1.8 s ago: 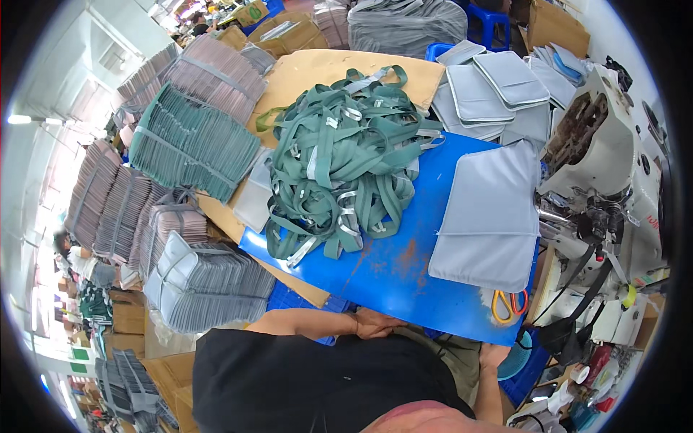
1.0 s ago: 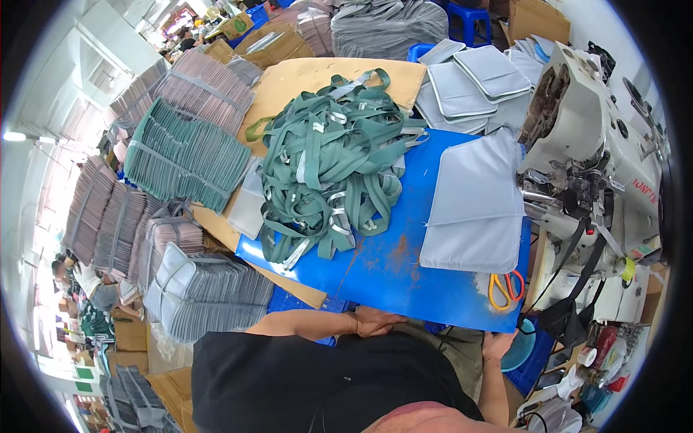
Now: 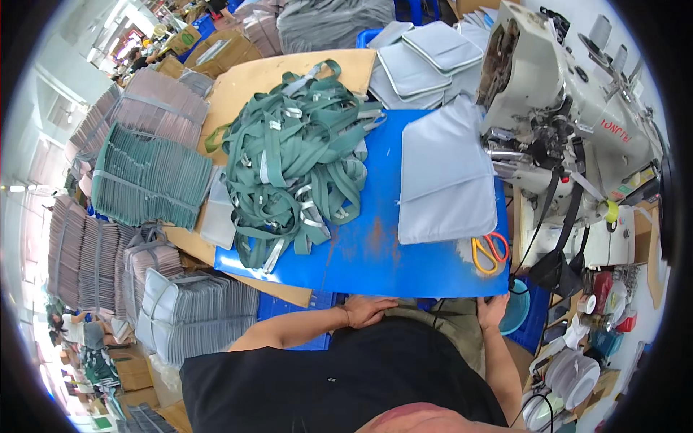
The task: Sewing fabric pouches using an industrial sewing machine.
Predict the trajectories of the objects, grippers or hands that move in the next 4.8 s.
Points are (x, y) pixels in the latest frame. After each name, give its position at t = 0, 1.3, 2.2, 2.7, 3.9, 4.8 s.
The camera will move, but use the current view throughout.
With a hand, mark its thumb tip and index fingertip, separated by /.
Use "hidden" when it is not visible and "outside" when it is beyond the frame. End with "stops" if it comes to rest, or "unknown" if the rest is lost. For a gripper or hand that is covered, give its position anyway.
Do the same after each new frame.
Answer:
light gray fabric pouch with green zipper: (446, 176) (424, 156) (395, 133) (396, 128) (406, 128) (418, 176)
left hand: (379, 312)/(392, 302) (457, 191)/(458, 184) (463, 170)/(470, 169) (450, 167)/(448, 148) (460, 224)/(467, 221) (434, 140)/(471, 144)
right hand: (480, 293)/(493, 283) (470, 195)/(482, 186) (473, 163)/(467, 164) (473, 160)/(469, 163) (460, 170)/(462, 163) (470, 173)/(465, 163)

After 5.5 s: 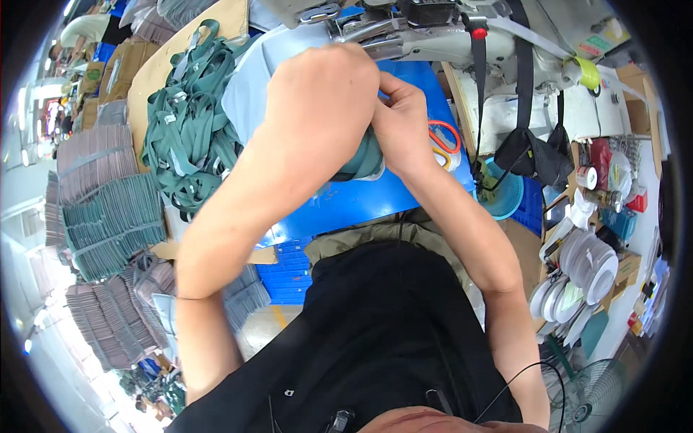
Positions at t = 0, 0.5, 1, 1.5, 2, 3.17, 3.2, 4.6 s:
light gray fabric pouch with green zipper: (276, 81) (312, 97) (300, 67) (314, 64) (297, 80) (287, 113) (284, 115) (308, 134)
left hand: (340, 93)/(339, 68) (339, 151)/(353, 112) (325, 115)/(351, 78) (333, 128)/(327, 90) (314, 113)/(310, 82) (265, 75)/(321, 47) (266, 74)/(321, 46) (374, 201)/(387, 182)
right hand: (352, 91)/(345, 74) (376, 138)/(369, 117) (351, 104)/(345, 90) (327, 67)/(330, 62) (325, 68)/(330, 63) (343, 72)/(336, 62) (342, 71)/(336, 63) (389, 181)/(381, 167)

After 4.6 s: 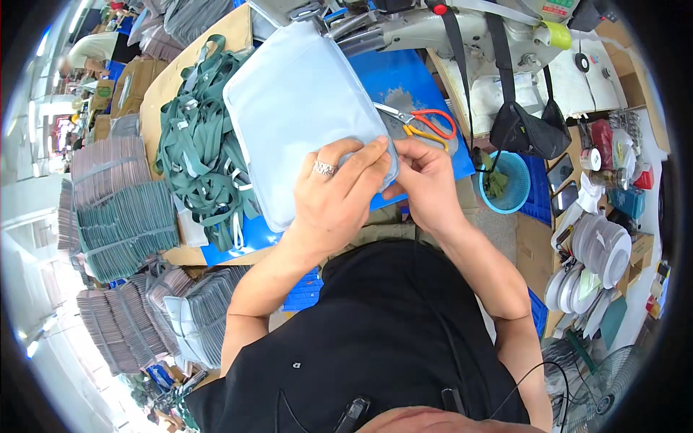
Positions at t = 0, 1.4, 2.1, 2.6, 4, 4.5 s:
light gray fabric pouch with green zipper: (305, 119) (279, 68) (218, 65) (270, 98) (281, 67) (271, 69)
left hand: (370, 177)/(379, 155) (241, 84)/(298, 60) (278, 89)/(299, 59) (344, 94)/(338, 58) (274, 95)/(301, 45) (274, 86)/(317, 63)
right hand: (384, 159)/(376, 147) (340, 76)/(339, 61) (331, 59)/(332, 56) (360, 93)/(354, 78) (314, 63)/(320, 58) (337, 80)/(333, 63)

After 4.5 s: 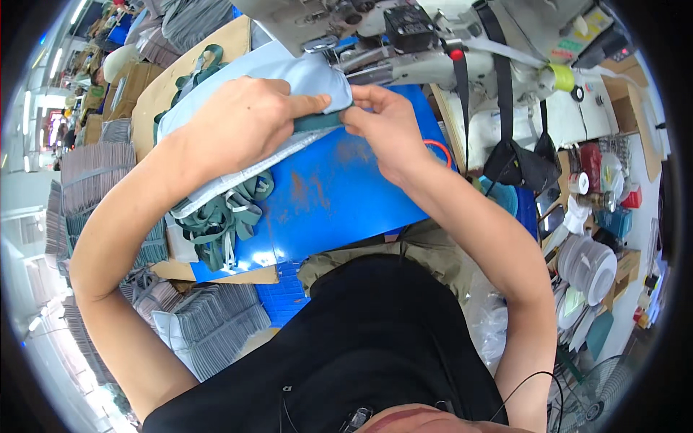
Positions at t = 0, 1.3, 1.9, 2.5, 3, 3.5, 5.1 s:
light gray fabric pouch with green zipper: (276, 97) (245, 150) (314, 145) (308, 170) (340, 144) (333, 143) (288, 88)
left hand: (280, 117)/(325, 96) (329, 110)/(326, 88) (282, 120)/(263, 97) (257, 182)/(247, 163) (270, 167)/(251, 147) (273, 184)/(253, 157) (238, 123)/(221, 104)
right hand: (341, 112)/(338, 93) (337, 90)/(338, 88) (348, 145)/(361, 117) (360, 123)/(348, 110) (460, 82)/(443, 75) (426, 117)/(418, 113) unknown

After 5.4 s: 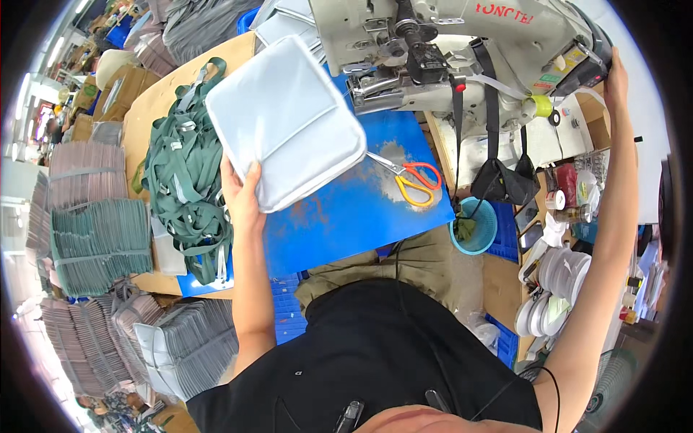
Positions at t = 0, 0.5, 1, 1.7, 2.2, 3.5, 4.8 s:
light gray fabric pouch with green zipper: (285, 122) (272, 171) (264, 170) (305, 190) stops
scissors with red and yellow handles: (408, 178) (401, 180) (394, 199) (392, 193) (394, 200) stops
left hand: (258, 163)/(235, 144) (251, 218)/(226, 200) (248, 217)/(220, 203) (276, 226)/(263, 201) (503, 229)/(494, 244) (536, 232)/(538, 241) (430, 316)/(428, 319)
right hand: (615, 47)/(602, 45) (433, 190)/(429, 171) (396, 221)/(392, 186) (381, 220)/(386, 195) (386, 278)/(380, 260) (400, 251)/(391, 248) (380, 282)/(380, 274)

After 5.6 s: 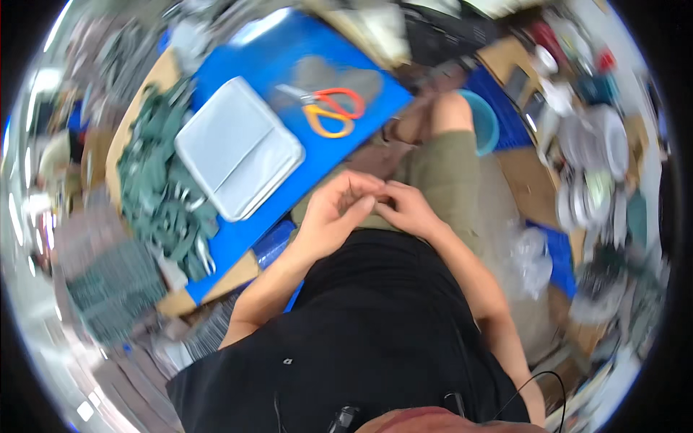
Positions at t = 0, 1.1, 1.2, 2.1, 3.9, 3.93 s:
light gray fabric pouch with green zipper: (238, 148) (231, 159) (219, 155) (215, 165) (129, 65) (129, 65)
scissors with red and yellow handles: (323, 107) (323, 107) (323, 107) (323, 107) (267, 58) (258, 52)
left hand: (364, 202)/(366, 190) (189, 211)/(171, 187) (190, 202)/(168, 179) (193, 185)/(165, 179) (223, 32)/(215, 34) (223, 31)/(216, 34)
right hand: (379, 207)/(375, 199) (287, 120)/(272, 48) (272, 125)/(255, 57) (299, 98)/(295, 62) (273, 65)/(272, 50) (264, 57)/(264, 47)

